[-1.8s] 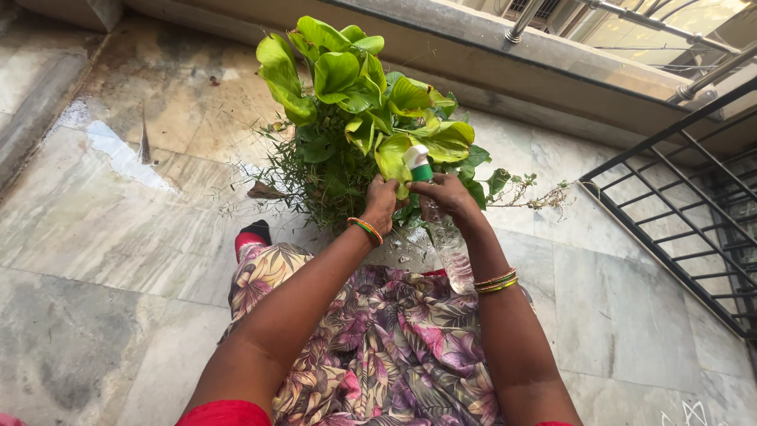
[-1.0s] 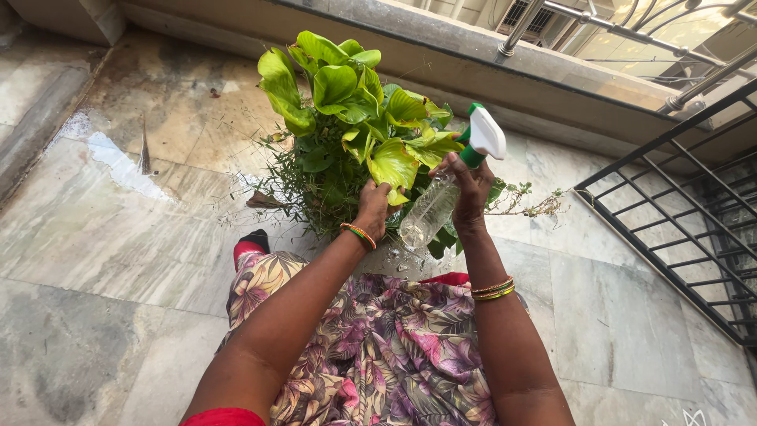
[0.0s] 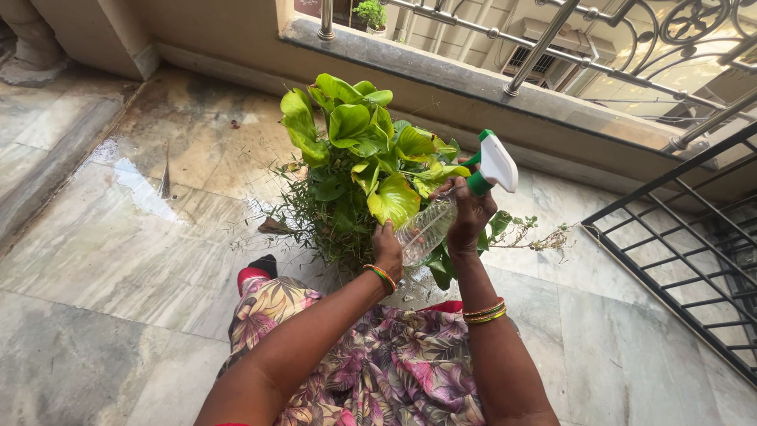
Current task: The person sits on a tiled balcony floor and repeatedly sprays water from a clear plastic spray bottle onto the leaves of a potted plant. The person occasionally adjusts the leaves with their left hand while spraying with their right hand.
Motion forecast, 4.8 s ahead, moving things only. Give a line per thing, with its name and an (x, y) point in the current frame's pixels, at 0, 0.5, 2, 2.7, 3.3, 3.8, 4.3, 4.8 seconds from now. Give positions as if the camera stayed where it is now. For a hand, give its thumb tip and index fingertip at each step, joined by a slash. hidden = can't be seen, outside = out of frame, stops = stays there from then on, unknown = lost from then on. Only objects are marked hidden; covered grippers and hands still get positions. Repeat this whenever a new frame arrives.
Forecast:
clear plastic spray bottle with green and white nozzle: (446, 211) (446, 224) (463, 249) (484, 281) (491, 290) (498, 291) (499, 288) (480, 280)
left hand: (388, 220)/(394, 220) (389, 232)/(393, 228) (413, 241)/(398, 240) (431, 251)/(432, 243) (442, 251)/(445, 244) (452, 287)/(459, 279) (444, 242)/(445, 239) (439, 234)/(440, 235)
right hand: (461, 180)/(465, 160) (448, 178)/(444, 178) (453, 210)/(458, 216) (464, 239)/(466, 240) (469, 252)/(475, 255) (474, 252)/(485, 254) (475, 245)/(479, 250) (459, 240)/(462, 241)

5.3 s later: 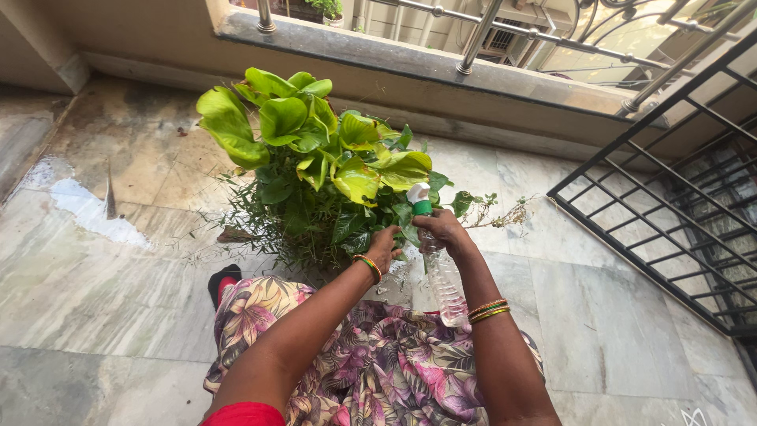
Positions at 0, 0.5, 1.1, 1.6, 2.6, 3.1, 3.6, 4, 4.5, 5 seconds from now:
clear plastic spray bottle with green and white nozzle: (435, 257) (416, 248) (407, 259) (400, 251) (359, 233) (362, 230) (361, 236) (359, 243) (359, 247) (358, 251)
left hand: (399, 228)/(398, 229) (384, 214)/(383, 211) (365, 198)/(371, 204) (350, 195)/(353, 196) (303, 181)/(311, 177) (312, 182)/(319, 178) (261, 140)/(251, 121) (256, 166)/(212, 141) (274, 143)/(252, 110) (283, 197)/(277, 189)
right hand: (414, 220)/(416, 221) (394, 211)/(395, 207) (379, 223)/(381, 217) (375, 215)/(377, 206) (333, 198)/(337, 196) (340, 194)/(341, 191) (336, 203)/(341, 195) (329, 212)/(333, 201) (324, 219)/(329, 206) (322, 222)/(324, 210)

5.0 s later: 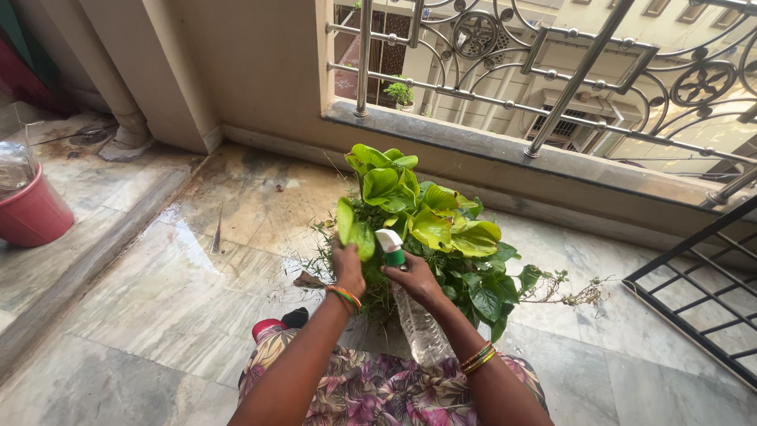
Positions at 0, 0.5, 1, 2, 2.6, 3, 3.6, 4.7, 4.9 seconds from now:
clear plastic spray bottle with green and white nozzle: (413, 302) (410, 306) (413, 307) (424, 297) (409, 293) (378, 290) (377, 291) (389, 293) (398, 291)
left hand: (354, 246)/(350, 239) (364, 257)/(367, 257) (367, 259)/(369, 257) (379, 179)/(374, 157) (340, 212)/(336, 214) (338, 218)/(340, 221) (338, 218)/(340, 220) (344, 219)/(345, 217) (353, 219)/(349, 214)
right hand: (384, 270)/(387, 260) (384, 271)/(383, 268) (384, 273)/(384, 271) (403, 263)/(407, 259) (390, 255)/(387, 252) (358, 253)/(358, 256) (357, 254)/(355, 255) (370, 255)/(370, 251) (381, 258)/(383, 253)

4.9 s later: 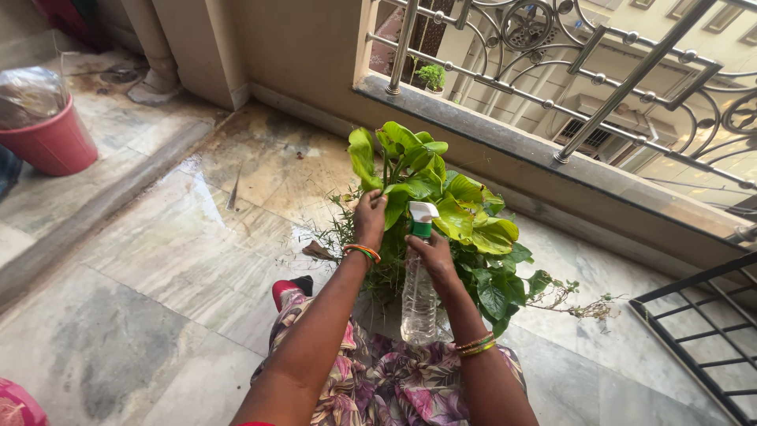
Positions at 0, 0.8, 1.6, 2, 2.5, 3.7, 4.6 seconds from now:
clear plastic spray bottle with green and white nozzle: (420, 275) (437, 279) (444, 273) (451, 304) (461, 309) (467, 296) (461, 291)
left hand: (384, 196)/(380, 191) (418, 228)/(414, 217) (415, 220)/(421, 225) (433, 224)/(423, 217) (429, 241)/(421, 218) (429, 218)/(415, 196) (465, 286)/(463, 277)
right hand: (409, 239)/(410, 234) (426, 239)/(426, 239) (435, 236)/(442, 226) (432, 262)/(436, 258) (442, 265)/(444, 263) (463, 253)/(464, 255) (473, 247)/(472, 254)

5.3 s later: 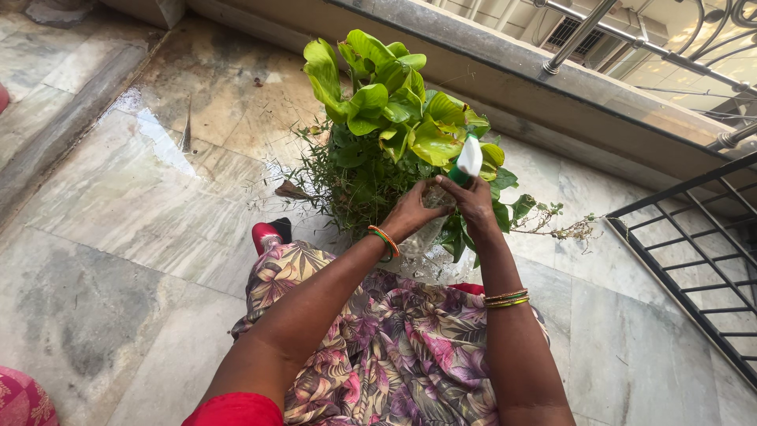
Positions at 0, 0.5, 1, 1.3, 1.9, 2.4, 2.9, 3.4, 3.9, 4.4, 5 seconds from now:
clear plastic spray bottle with green and white nozzle: (438, 213) (439, 212) (438, 197) (415, 190) (393, 191) (399, 207) (404, 209) (406, 206) (414, 214) (440, 216) (453, 224)
left hand: (452, 210)/(431, 179) (441, 199)/(434, 174) (457, 196)/(440, 149) (417, 164)/(415, 140) (395, 161)/(392, 139) (402, 159)/(407, 159) (402, 156)/(404, 160) (414, 162)/(412, 154) (432, 174)/(431, 161) (456, 174)/(454, 166) (466, 175)/(458, 169)
right hand: (440, 179)/(454, 168) (433, 193)/(440, 177) (443, 181)/(448, 167) (421, 179)/(430, 143) (383, 179)/(405, 138) (398, 171)/(404, 156) (393, 174)/(399, 169) (400, 173)/(406, 162) (414, 181)/(426, 167) (438, 185)/(450, 171) (448, 190)/(454, 185)

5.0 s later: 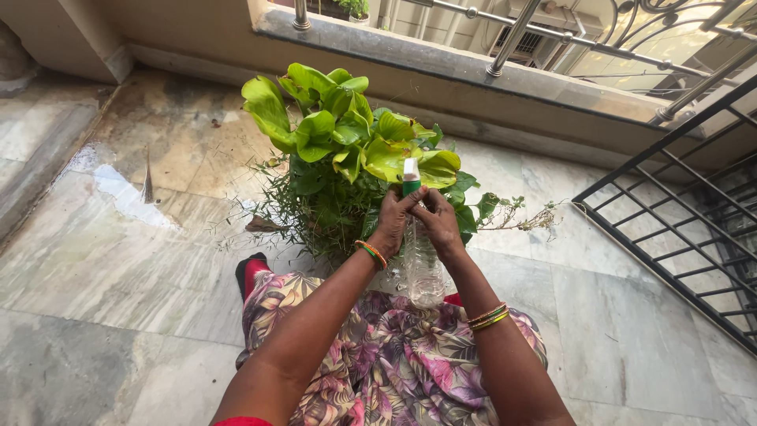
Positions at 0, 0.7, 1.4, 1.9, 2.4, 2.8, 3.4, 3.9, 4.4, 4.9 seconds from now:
clear plastic spray bottle with green and white nozzle: (419, 237) (411, 232) (392, 226) (389, 228) (391, 245) (391, 245) (397, 242) (404, 247) (414, 246) (415, 250)
left hand: (421, 189)/(415, 183) (413, 189)/(417, 173) (401, 186)/(401, 170) (377, 175)/(388, 164) (351, 169)/(379, 165) (356, 170)/(373, 170) (375, 182)/(366, 172) (380, 183)/(366, 173) (379, 184)/(369, 174) (377, 182)/(378, 177)
right hand: (409, 205)/(414, 199) (401, 201)/(409, 180) (380, 195)/(385, 181) (376, 192)/(380, 183) (383, 190)/(375, 197) (379, 195)/(376, 204) (388, 194)/(384, 197) (386, 198)/(382, 203) (397, 198)/(396, 203) (394, 203)/(393, 206)

